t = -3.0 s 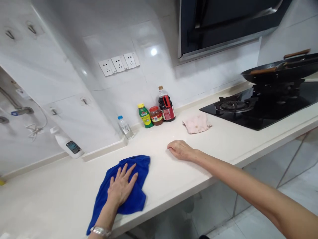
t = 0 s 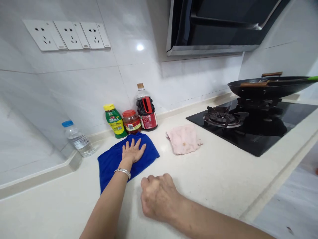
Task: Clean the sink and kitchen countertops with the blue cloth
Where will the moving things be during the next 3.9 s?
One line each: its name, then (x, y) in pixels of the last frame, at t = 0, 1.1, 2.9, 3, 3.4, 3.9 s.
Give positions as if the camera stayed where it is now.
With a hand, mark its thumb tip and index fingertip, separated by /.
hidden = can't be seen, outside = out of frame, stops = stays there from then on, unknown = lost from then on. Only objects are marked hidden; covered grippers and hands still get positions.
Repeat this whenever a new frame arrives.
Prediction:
blue cloth: (125, 159) outside outside outside outside outside
left hand: (145, 144)/(139, 139) outside/(134, 216) outside outside (11, 206)/outside (37, 196)/(22, 198)

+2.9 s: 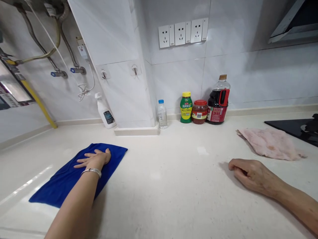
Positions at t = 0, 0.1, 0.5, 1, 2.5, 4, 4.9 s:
blue cloth: (82, 173) (88, 169) (109, 157) (123, 152) (172, 215) (166, 210) (169, 164)
left hand: (109, 148)/(94, 151) (113, 146)/(98, 149) (129, 138)/(118, 140) (140, 138)/(132, 136) (207, 230)/(199, 192) (195, 224)/(190, 188) (192, 161)/(190, 150)
right hand: (237, 170)/(232, 173) (237, 170)/(232, 173) (236, 171)/(231, 173) (233, 170)/(231, 174) (244, 164)/(241, 164) (241, 163)/(236, 165) (249, 159)/(244, 161)

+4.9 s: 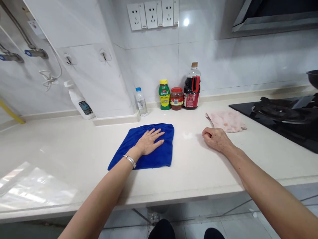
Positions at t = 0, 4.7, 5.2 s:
blue cloth: (145, 146) outside outside
left hand: (164, 141)/(164, 133) outside unknown

